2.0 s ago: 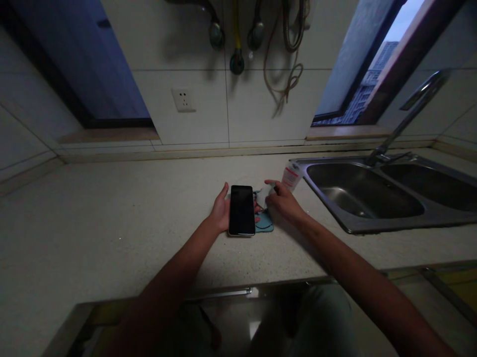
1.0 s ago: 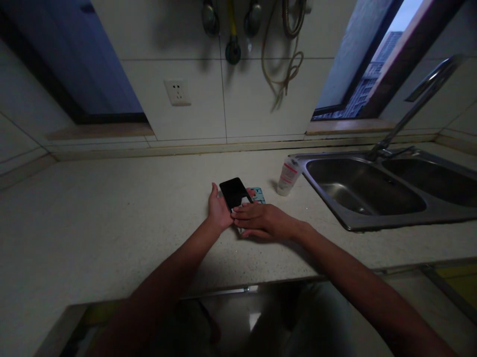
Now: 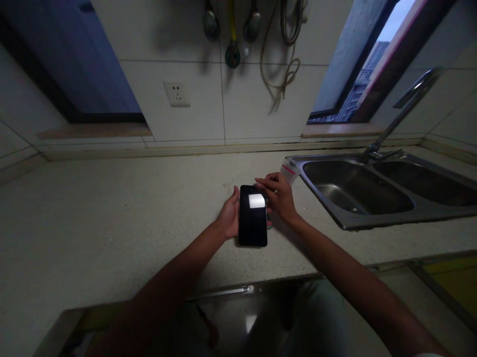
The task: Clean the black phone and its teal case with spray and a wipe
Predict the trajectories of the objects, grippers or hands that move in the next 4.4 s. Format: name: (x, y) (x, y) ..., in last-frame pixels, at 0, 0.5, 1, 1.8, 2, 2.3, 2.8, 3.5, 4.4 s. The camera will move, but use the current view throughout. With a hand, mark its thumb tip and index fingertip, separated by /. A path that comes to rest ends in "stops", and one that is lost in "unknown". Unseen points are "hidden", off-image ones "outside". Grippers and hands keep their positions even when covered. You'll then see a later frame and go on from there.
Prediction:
black phone: (253, 215) (251, 218) (230, 196) (231, 197) (237, 201) (241, 206) (248, 214) (240, 206) (229, 196)
small white wipe: (262, 189) (243, 199) (224, 208) (238, 194) (239, 189) (246, 176) (235, 185) (222, 211) (250, 201)
left hand: (238, 187)/(261, 195) (225, 186)/(250, 189) (215, 183)/(233, 181) (215, 184)/(234, 180) (221, 184)/(238, 184) (229, 185)/(248, 188) (238, 191)/(253, 194) unknown
right hand: (258, 185)/(254, 181) (237, 198)/(228, 200) (232, 226)/(229, 230) (249, 199)/(247, 201) (247, 192)/(245, 194) (252, 180)/(251, 180) (245, 188)/(240, 184) (237, 222)/(226, 221) (253, 208)/(251, 210)

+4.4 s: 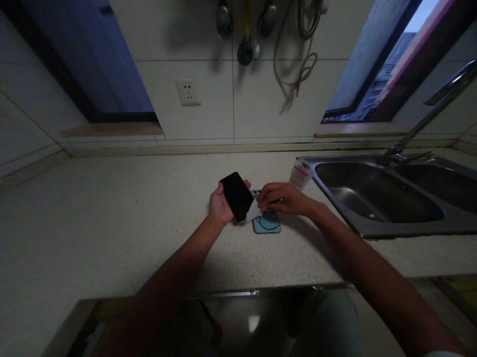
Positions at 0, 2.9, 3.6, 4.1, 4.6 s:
black phone: (237, 196) (235, 203) (236, 206) stops
left hand: (222, 183)/(239, 177) (227, 177)/(231, 192) (231, 184)/(231, 197) (232, 188)/(232, 198) (232, 191)/(232, 197)
right hand: (262, 210)/(259, 212) (271, 187)/(264, 192) (276, 196)/(281, 195) (251, 208)/(266, 195) (253, 214)/(267, 191)

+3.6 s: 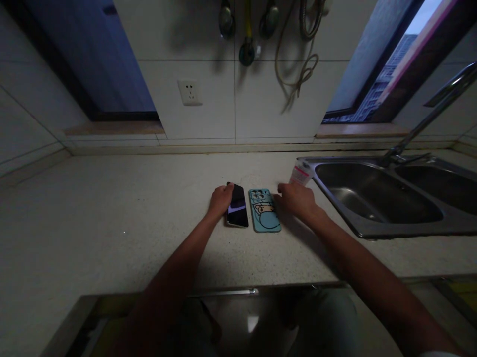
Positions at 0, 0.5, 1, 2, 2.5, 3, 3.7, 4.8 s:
black phone: (237, 205) (239, 206) (240, 206) (247, 197) (238, 198) (241, 197) (244, 198) (244, 194)
teal phone case: (264, 210) (263, 210) (262, 209) (257, 202) (249, 201) (250, 201) (246, 206) (246, 202)
left hand: (232, 184)/(231, 197) (233, 187)/(233, 197) (233, 190)/(232, 196) (235, 183)/(232, 186) (234, 182)/(232, 186) (234, 182)/(234, 177) (232, 175)/(234, 184) (247, 201)/(241, 197)
right hand: (277, 195)/(281, 195) (251, 207)/(266, 194) (253, 213)/(267, 191) (260, 199)/(257, 191) (250, 204)/(253, 193) (250, 204)/(249, 190) (243, 213)/(244, 187) (246, 205)/(250, 194)

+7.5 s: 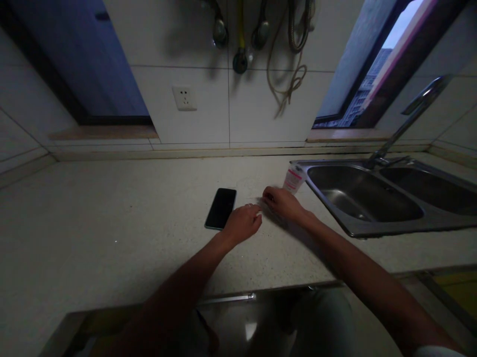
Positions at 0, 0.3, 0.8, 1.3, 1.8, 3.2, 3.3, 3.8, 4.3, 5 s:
small white wipe: (260, 204) (256, 201) (261, 196) (261, 199) (258, 199) (258, 204) (257, 204) (255, 207) (259, 214) (255, 220)
left hand: (259, 216)/(263, 212) (259, 211)/(257, 197) (262, 205)/(253, 208) (264, 210)/(254, 212) (267, 208)/(255, 203) (253, 199)/(250, 198) (252, 199)/(250, 198) (253, 200)/(258, 197) (260, 206)/(264, 203) (268, 201)/(260, 215)
right hand: (264, 199)/(263, 199) (259, 194)/(256, 190) (264, 186)/(263, 184) (259, 190)/(257, 189) (258, 188)/(264, 199) (261, 186)/(266, 196) (261, 186)/(266, 195) (275, 185)/(277, 189) (327, 154)/(327, 163) (283, 176)/(290, 176)

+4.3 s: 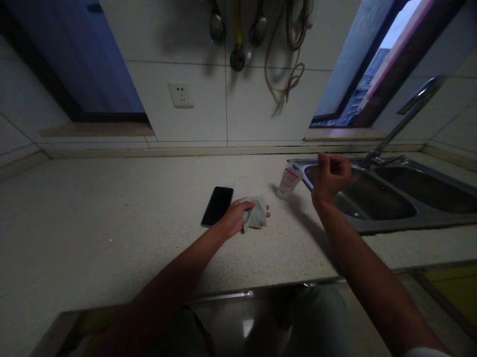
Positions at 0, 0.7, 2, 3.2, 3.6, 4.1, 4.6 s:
black phone: (217, 206) (217, 206) (217, 206) (217, 206) (222, 206) (224, 202) (225, 199)
left hand: (257, 204)/(260, 202) (264, 200)/(256, 214) (253, 191)/(252, 209) (248, 202)/(253, 190) (231, 204)/(216, 192) (234, 194)/(220, 186) (234, 194)/(215, 177)
right hand: (323, 154)/(323, 162) (280, 175)/(286, 175) (280, 175)/(284, 176) (313, 162)/(316, 161) (249, 215)/(245, 216) stops

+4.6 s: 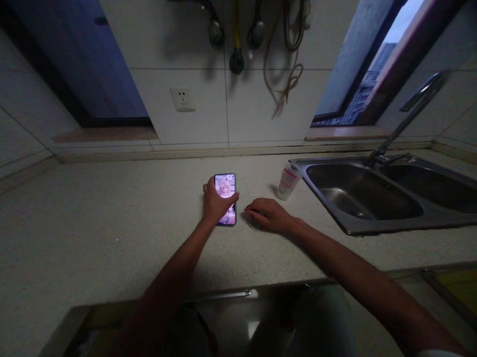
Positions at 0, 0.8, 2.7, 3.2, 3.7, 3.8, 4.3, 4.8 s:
black phone: (226, 199) (231, 195) (234, 193) (238, 189) (229, 191) (229, 191) (223, 180) (210, 194)
teal phone case: hidden hidden (243, 193) (244, 186) (227, 187) (227, 187) (254, 183) (246, 203)
left hand: (235, 195)/(216, 178) (241, 192)/(215, 173) (243, 186)/(224, 177) (254, 199)/(234, 180) (244, 203)/(242, 190) (243, 205)/(245, 194) (230, 184)/(225, 188) (222, 196)/(206, 192)
right hand: (249, 214)/(245, 215) (244, 220)/(240, 213) (251, 214)/(246, 206) (250, 208)/(242, 197) (243, 212)/(236, 199) (241, 213)/(235, 200) (274, 182)/(268, 177) (259, 201)/(257, 194)

